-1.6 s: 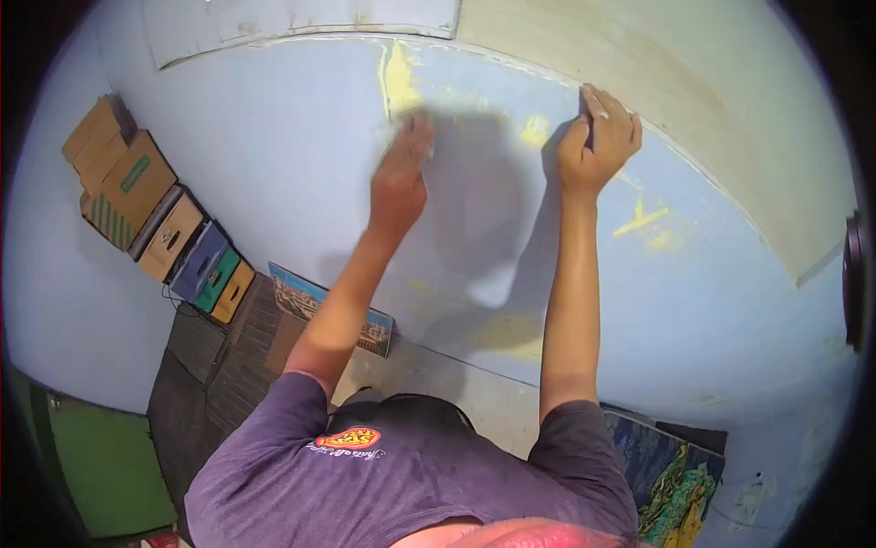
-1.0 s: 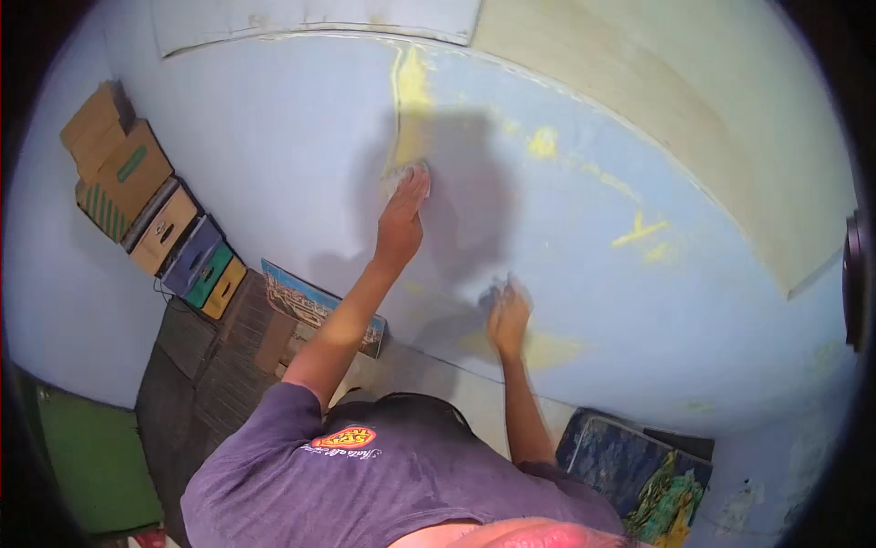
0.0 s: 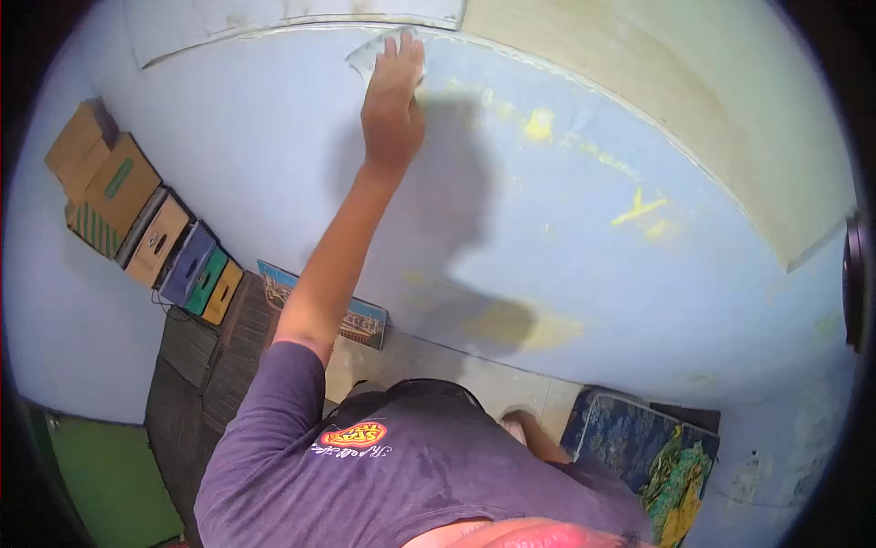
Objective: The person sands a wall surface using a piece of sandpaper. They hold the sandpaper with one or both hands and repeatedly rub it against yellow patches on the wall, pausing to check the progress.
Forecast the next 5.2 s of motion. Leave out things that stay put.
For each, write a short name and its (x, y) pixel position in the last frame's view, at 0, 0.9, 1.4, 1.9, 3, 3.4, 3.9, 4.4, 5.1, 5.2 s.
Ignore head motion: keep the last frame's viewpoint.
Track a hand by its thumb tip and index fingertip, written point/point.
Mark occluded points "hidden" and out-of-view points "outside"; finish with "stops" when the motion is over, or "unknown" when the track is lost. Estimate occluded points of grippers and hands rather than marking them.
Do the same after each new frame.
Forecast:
grey piece of sandpaper: (383, 53) (400, 66) (393, 66) (406, 67) hidden hidden hidden hidden (382, 81) (388, 74)
left hand: (405, 88)/(426, 48) (410, 98)/(435, 61) (409, 99)/(436, 66) (420, 99)/(447, 69) (420, 73)/(440, 45) (426, 73)/(443, 47) (431, 78)/(452, 47) (422, 73)/(439, 45) (416, 78)/(434, 48) (424, 82)/(442, 53)
right hand: (499, 381)/(504, 379) (555, 89)/(558, 67) (545, 91)/(559, 76) (544, 95)/(554, 76) (115, 449)/(97, 418) (115, 459)/(96, 428) (110, 457)/(91, 425) (105, 416)/(91, 387) (262, 271)/(288, 258) (379, 203)/(391, 187)

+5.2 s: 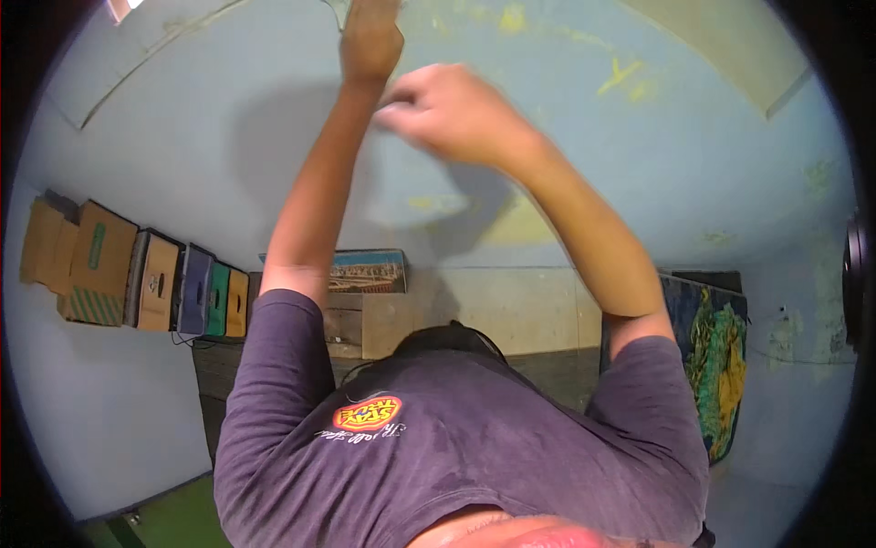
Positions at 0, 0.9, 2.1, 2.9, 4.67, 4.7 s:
grey piece of sandpaper: (349, 11) (390, 81) outside (345, 32) (418, 207) (403, 186)
left hand: (387, 9)/outside (404, 91)/(407, 66) (390, 8)/outside (374, 48)/(374, 18) (430, 223)/(430, 203) (422, 202)/(422, 181)
right hand: (397, 112)/(398, 99) (581, 10)/outside (584, 9)/outside stops

